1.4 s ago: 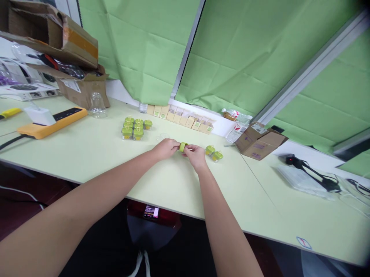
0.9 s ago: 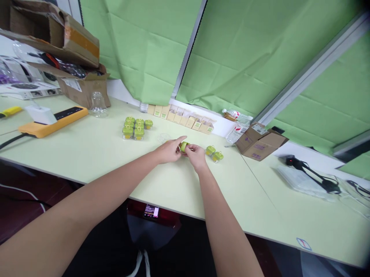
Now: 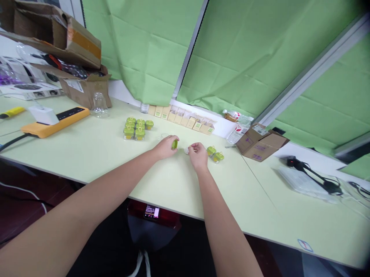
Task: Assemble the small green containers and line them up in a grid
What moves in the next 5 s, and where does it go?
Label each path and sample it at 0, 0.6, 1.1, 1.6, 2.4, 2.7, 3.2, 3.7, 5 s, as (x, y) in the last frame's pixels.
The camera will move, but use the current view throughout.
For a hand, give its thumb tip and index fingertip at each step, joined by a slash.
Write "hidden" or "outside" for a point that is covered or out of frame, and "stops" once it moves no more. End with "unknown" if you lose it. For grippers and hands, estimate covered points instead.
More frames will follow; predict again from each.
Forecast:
green container lid: (175, 144) (176, 149) (176, 148) (177, 151) (176, 148) (179, 147) (181, 149) stops
left hand: (177, 149)/(180, 142) (180, 155)/(181, 147) (183, 149)/(182, 142) (182, 141)/(170, 146) (179, 155)/(179, 146) (179, 151)/(183, 145) (180, 153)/(187, 147) (181, 152)/(188, 142) (178, 147)/(183, 144)
right hand: (190, 148)/(191, 147) (193, 148)/(194, 147) (192, 148)/(193, 148) (192, 148)/(193, 148) (191, 145)/(193, 144) (186, 145)/(186, 145) (183, 150)/(181, 148) stops

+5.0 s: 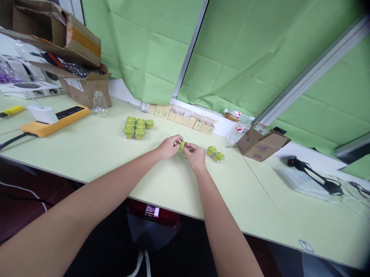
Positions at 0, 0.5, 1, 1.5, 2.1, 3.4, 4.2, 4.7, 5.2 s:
left hand: (178, 146)/(183, 143) (181, 145)/(182, 145) (184, 143)/(183, 144) (181, 142)/(181, 144) (182, 144)/(181, 145) (185, 145)/(184, 143) (184, 144)/(185, 142) (189, 143)/(187, 142) (189, 144)/(186, 141)

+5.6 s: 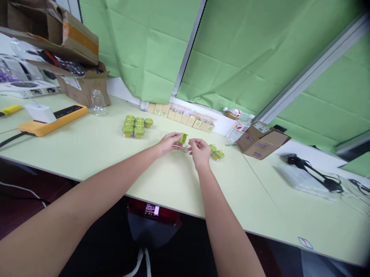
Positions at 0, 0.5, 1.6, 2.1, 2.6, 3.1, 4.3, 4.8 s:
green container lid: (183, 139) (182, 140) (188, 141) (188, 141) (188, 140) (188, 140) (191, 138) (195, 139)
left hand: (184, 135)/(183, 137) (182, 135)/(184, 138) (189, 142)/(190, 141) (189, 141)/(189, 141) (189, 143)/(189, 140) (189, 144)/(189, 141) (193, 142)/(188, 137) (195, 144)/(191, 137)

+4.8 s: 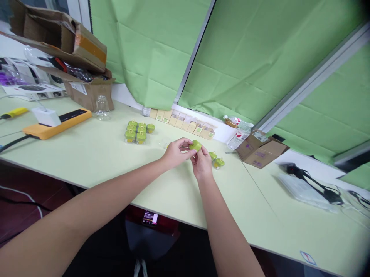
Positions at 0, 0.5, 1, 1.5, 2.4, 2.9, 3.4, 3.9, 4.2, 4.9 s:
green container lid: (196, 146) (195, 146) (194, 145) (192, 144) (193, 145) (187, 147) (188, 147) (187, 149) (188, 148) (189, 145)
left hand: (196, 152)/(192, 145) (196, 150)/(193, 145) (195, 149)/(193, 146) (192, 147)/(190, 144) (193, 148)/(191, 144) (186, 145)/(184, 147) (188, 145)/(187, 147) (187, 146)/(183, 146) (187, 148)/(184, 148) (188, 143)/(190, 144)
right hand: (195, 146)/(196, 144) (193, 147)/(192, 146) (192, 147)/(191, 147) (191, 147)/(189, 146) (191, 147)/(191, 145) (187, 148)/(187, 146) (188, 147)/(191, 148) (187, 148)/(187, 147) (186, 148)/(187, 148) (188, 145)/(191, 143)

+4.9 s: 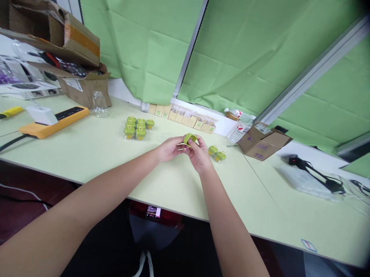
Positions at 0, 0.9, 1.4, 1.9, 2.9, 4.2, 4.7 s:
green container lid: (190, 139) (181, 140) (181, 143) (181, 142) (180, 141) (181, 140) (178, 138)
small whitish container cup: hidden (188, 146) (187, 147) (187, 146) (187, 145) (186, 142) (184, 139)
left hand: (188, 137)/(191, 139) (181, 135)/(179, 139) (182, 139)/(180, 140) (182, 138)/(179, 140) (181, 137)/(179, 140) (181, 136)/(179, 139) (179, 135)/(177, 137)
right hand: (188, 140)/(191, 137) (186, 149)/(187, 143) (186, 144)/(187, 142) (185, 146)/(187, 143) (185, 149)/(189, 143) (185, 147)/(187, 140) (182, 142)/(186, 136)

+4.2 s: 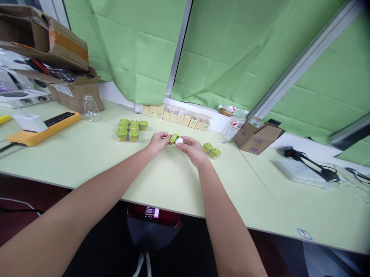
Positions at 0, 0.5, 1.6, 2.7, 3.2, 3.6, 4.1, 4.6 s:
right hand: (178, 145)/(181, 138) (175, 140)/(179, 135) (174, 144)/(176, 136) (174, 139)/(179, 131) (180, 140)/(181, 135) (181, 140)/(179, 136) (179, 139)/(177, 136) (176, 141)/(175, 136)

